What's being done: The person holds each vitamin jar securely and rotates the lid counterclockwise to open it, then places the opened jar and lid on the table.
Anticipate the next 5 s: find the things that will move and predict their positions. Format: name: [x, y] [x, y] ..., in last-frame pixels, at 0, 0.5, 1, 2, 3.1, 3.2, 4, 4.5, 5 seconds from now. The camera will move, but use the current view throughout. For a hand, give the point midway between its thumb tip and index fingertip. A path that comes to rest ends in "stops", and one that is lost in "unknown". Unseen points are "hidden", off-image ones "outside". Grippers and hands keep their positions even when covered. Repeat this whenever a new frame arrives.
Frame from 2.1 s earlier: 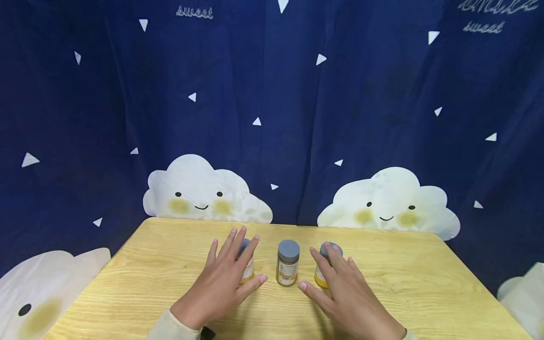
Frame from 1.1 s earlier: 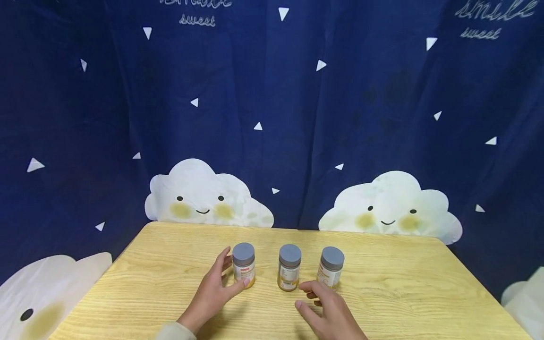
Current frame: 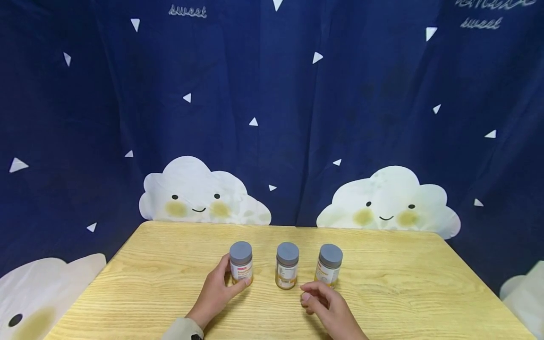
vitamin jar with white and orange label: [241, 269] [243, 273] [253, 285] [279, 316] stops
gray lid with orange inside: [241, 251] [242, 255] [255, 267] [303, 309] [302, 304] [302, 304] [298, 306] stops
left hand: [247, 264] [249, 270] [259, 281] [286, 314] [282, 322] stops
right hand: [304, 290] [305, 291] [305, 291] [305, 295] [300, 301] [300, 301] [301, 296] [304, 299] [304, 291]

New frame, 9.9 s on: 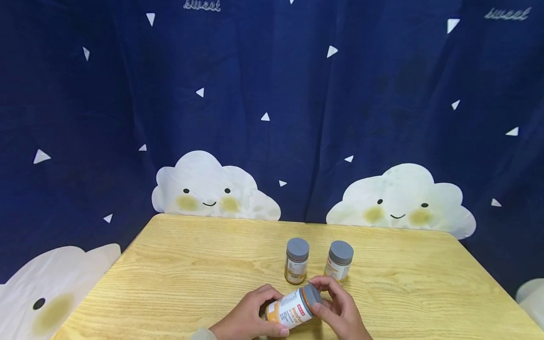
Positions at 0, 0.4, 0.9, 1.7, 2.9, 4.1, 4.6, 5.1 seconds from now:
right hand: [314, 290] [314, 280] [309, 292] [308, 277] [300, 291] [305, 291] [307, 282] [304, 290]

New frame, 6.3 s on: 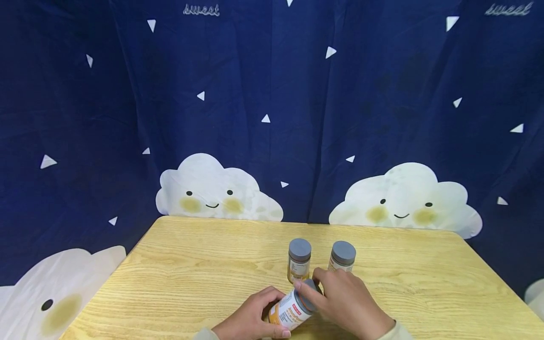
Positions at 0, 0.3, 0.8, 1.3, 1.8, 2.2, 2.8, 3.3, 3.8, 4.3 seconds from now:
vitamin jar with white and orange label: [290, 310] [290, 310] [290, 309] [290, 308] [285, 299] [280, 288] [263, 258] stops
gray lid with orange inside: [309, 294] [308, 294] [310, 294] [315, 290] [316, 289] [328, 298] [343, 313] [349, 317] [351, 321] [351, 323]
left hand: [292, 315] [292, 314] [292, 315] [292, 315] [290, 303] [285, 293] [268, 261] stops
right hand: [306, 289] [303, 290] [305, 293] [313, 291] [314, 289] [325, 299] [341, 315] [349, 320] [349, 324] [348, 329]

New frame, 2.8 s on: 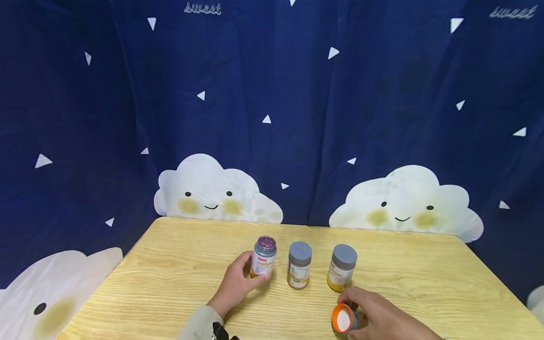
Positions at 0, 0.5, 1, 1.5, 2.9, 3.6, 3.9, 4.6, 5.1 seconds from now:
gray lid with orange inside: [344, 318] [351, 323] [352, 326] stops
left hand: [268, 264] [268, 261] [270, 264] [267, 264] [260, 263] [241, 275] [259, 291] [293, 279] [301, 265]
right hand: [343, 320] [350, 326] [351, 329] [350, 335] [348, 330] [349, 331] stops

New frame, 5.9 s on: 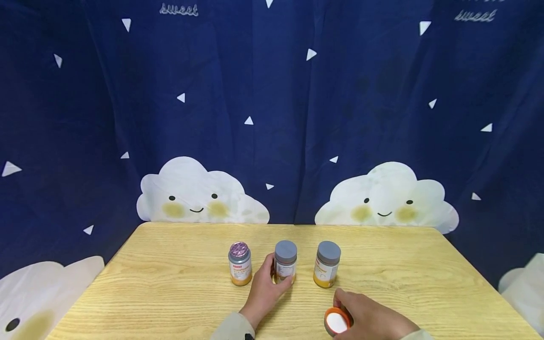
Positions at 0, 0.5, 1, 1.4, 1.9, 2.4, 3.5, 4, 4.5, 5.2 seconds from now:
vitamin jar with gray lid: [285, 263] [284, 266] [281, 282] [282, 289] [281, 301] stops
left hand: [290, 265] [289, 267] [286, 281] [287, 288] [287, 301] [287, 301] [286, 304] stops
right hand: [335, 326] [334, 313] [311, 294] [291, 278] [287, 288] [296, 289] stops

